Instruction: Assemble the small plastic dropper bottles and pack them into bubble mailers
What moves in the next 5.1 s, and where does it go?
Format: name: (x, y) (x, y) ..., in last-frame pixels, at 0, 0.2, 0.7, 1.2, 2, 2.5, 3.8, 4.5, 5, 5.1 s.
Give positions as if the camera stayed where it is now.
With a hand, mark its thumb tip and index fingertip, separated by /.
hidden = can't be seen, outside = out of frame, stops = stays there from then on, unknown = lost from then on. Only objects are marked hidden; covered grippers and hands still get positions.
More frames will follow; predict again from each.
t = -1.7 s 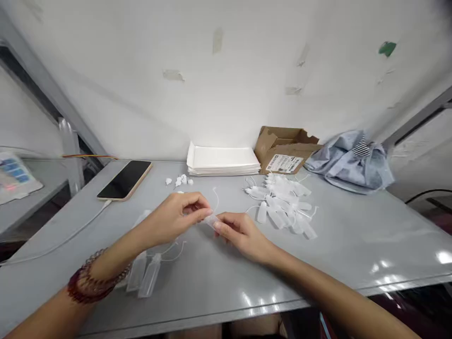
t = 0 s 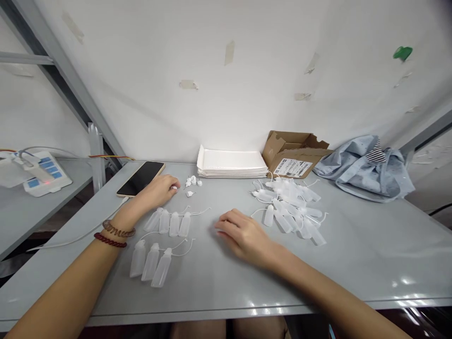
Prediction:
translucent plastic dropper bottle: (162, 268) (162, 268) (162, 268) (161, 269) (233, 219) (231, 225) (233, 222) (224, 229) (228, 224) (231, 226)
small white bottle cap: (174, 188) (174, 188) (174, 189) (174, 189) (196, 176) (226, 205) (225, 215) (216, 224) (221, 219) (223, 223)
left hand: (177, 188)/(181, 189) (176, 189)/(179, 190) (176, 190)/(179, 191) (175, 190)/(179, 190) (202, 192)/(204, 186) (226, 205)/(224, 206) (226, 214)/(223, 214) (224, 215)/(202, 230) (227, 217)/(215, 235) (228, 217)/(215, 239)
right hand: (222, 231)/(216, 231) (199, 253)/(197, 247) (133, 309)/(173, 255) (137, 308)/(169, 257) (231, 233)/(228, 203) (228, 241)/(229, 205) (232, 231)/(226, 223) (226, 233)/(222, 241) (230, 230)/(223, 231) (231, 235)/(225, 225)

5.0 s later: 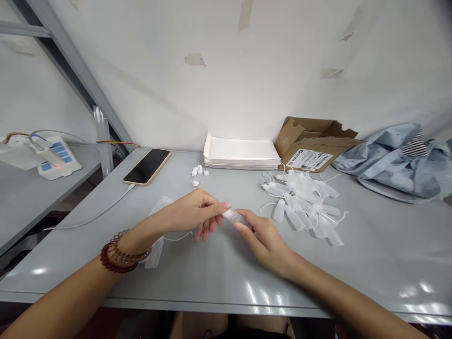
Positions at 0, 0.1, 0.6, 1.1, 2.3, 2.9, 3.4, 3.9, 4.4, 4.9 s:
translucent plastic dropper bottle: (235, 218) (238, 220) (239, 215) (242, 221) hidden (261, 204) stops
translucent plastic dropper bottle: (190, 215) (190, 215) (190, 215) (190, 215) (190, 215) (191, 215) (232, 205) (236, 216) (233, 220) (230, 223)
small white bottle cap: (227, 213) (230, 217) (231, 211) (232, 217) hidden (259, 196) stops
small white bottle cap: (195, 184) (195, 184) (195, 184) (195, 184) (192, 184) (190, 182) (186, 183) (225, 194) (226, 198) (224, 208)
left hand: (235, 210)/(221, 229) (235, 211)/(221, 233) (235, 208)/(224, 225) (236, 217)/(219, 234) (192, 186)/(194, 185) (190, 185)/(191, 185) (192, 186)/(193, 187) (227, 197)/(227, 191) (228, 196)/(226, 196) (229, 204)/(225, 208)
right hand: (237, 225)/(229, 224) (238, 230)/(231, 219) (240, 218)/(235, 224) (241, 224)/(234, 226) (233, 206)/(238, 206) (183, 234)/(190, 207) (229, 219)/(229, 192) (237, 232)/(235, 196) (234, 238)/(228, 202) (236, 242)/(227, 210)

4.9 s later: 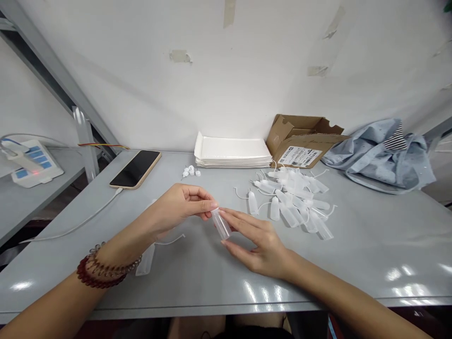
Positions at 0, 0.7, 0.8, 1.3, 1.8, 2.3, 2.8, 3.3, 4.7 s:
translucent plastic dropper bottle: (221, 224) (225, 220) (223, 219) (223, 225) (225, 223) (226, 219) (228, 221) (260, 194) (259, 205)
small white bottle cap: (215, 209) (220, 210) (219, 210) (216, 219) (217, 217) (219, 217) (220, 217) (257, 185) (257, 196)
small white bottle cap: hidden hidden hidden hidden hidden hidden hidden (191, 171) (179, 180)
left hand: (220, 205)/(216, 209) (220, 206)/(224, 198) (221, 199)/(220, 203) (221, 214)/(218, 222) (222, 205)/(199, 225) (223, 213)/(204, 229) (225, 221)/(224, 227) (193, 177)/(192, 180) (180, 181)/(183, 182)
right hand: (228, 243)/(217, 212) (226, 230)/(213, 218) (225, 230)/(214, 216) (224, 233)/(211, 225) (228, 234)/(220, 215) (231, 227)/(224, 223) (233, 221)/(231, 237) (263, 192)/(266, 195) (185, 257)/(190, 237)

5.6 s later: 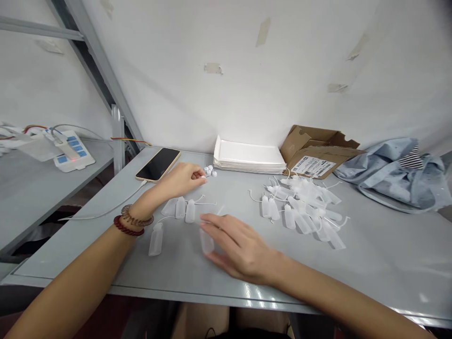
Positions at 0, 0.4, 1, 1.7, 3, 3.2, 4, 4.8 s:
translucent plastic dropper bottle: (206, 238) (239, 214) (236, 222) (234, 229) (236, 217) (235, 216) (236, 217) (243, 222)
small white bottle cap: (203, 177) (232, 195) (235, 208) (229, 213) (234, 208) (232, 208) (233, 211) (236, 211)
left hand: (207, 179)/(204, 181) (235, 194)/(233, 197) (238, 204)/(234, 211) (228, 213)/(233, 213) (239, 207)/(224, 215) (236, 212)/(235, 214) (238, 207)/(220, 219) (239, 214)/(234, 217)
right hand: (210, 250)/(201, 228) (240, 229)/(238, 206) (241, 235)/(234, 217) (236, 248)/(235, 223) (241, 228)/(242, 229) (237, 230)/(241, 230) (243, 227)/(240, 231) (246, 222)/(251, 222)

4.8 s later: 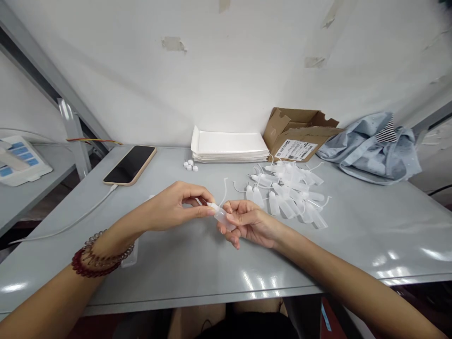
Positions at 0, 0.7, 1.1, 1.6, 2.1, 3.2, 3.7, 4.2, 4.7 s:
translucent plastic dropper bottle: (223, 218) (215, 220) (256, 183) (264, 192) stops
translucent plastic dropper bottle: (130, 255) (130, 255) (130, 255) (130, 255) (130, 255) (122, 272) (187, 234) (235, 205) (229, 213)
small white bottle cap: (213, 208) (207, 217) (250, 172) (263, 183) hidden (262, 185) stops
small white bottle cap: hidden hidden (195, 168) (195, 168) (195, 165) (169, 154) (188, 165) (222, 194) (222, 197)
left hand: (217, 210)/(215, 214) (215, 212)/(193, 227) (190, 173)/(189, 177) (184, 173)/(197, 169) (190, 173)/(201, 160) (168, 150)/(171, 148) (187, 160)/(190, 157) (218, 191)/(217, 185) (218, 193)/(219, 187)
right hand: (225, 217)/(232, 216) (218, 223)/(231, 221) (255, 180)/(262, 181) (267, 177)/(275, 181) (265, 176)/(267, 177) (100, 293)/(137, 247) (203, 241)/(193, 222) (226, 212)/(226, 202) (223, 215)/(224, 210)

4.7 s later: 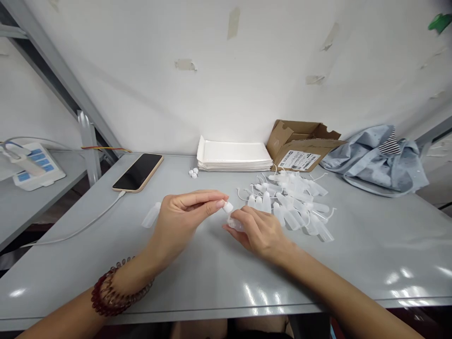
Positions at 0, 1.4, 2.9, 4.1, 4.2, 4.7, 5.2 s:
translucent plastic dropper bottle: (236, 224) (243, 232) (241, 228) (236, 226) (236, 227) (241, 231) (242, 232)
small white bottle cap: (228, 207) (235, 220) (233, 215) (230, 222) (231, 225) stops
left hand: (224, 202)/(225, 197) (230, 214)/(236, 212) (235, 214)/(231, 207) (233, 218)/(233, 225) (235, 220)/(234, 226) (232, 231)/(238, 231) (232, 225)/(223, 239)
right hand: (228, 225)/(229, 220) (237, 208)/(236, 237) (242, 206)/(236, 233) (222, 227)/(219, 238) (226, 232)/(219, 239) (228, 243)/(236, 246) (228, 240)/(230, 245)

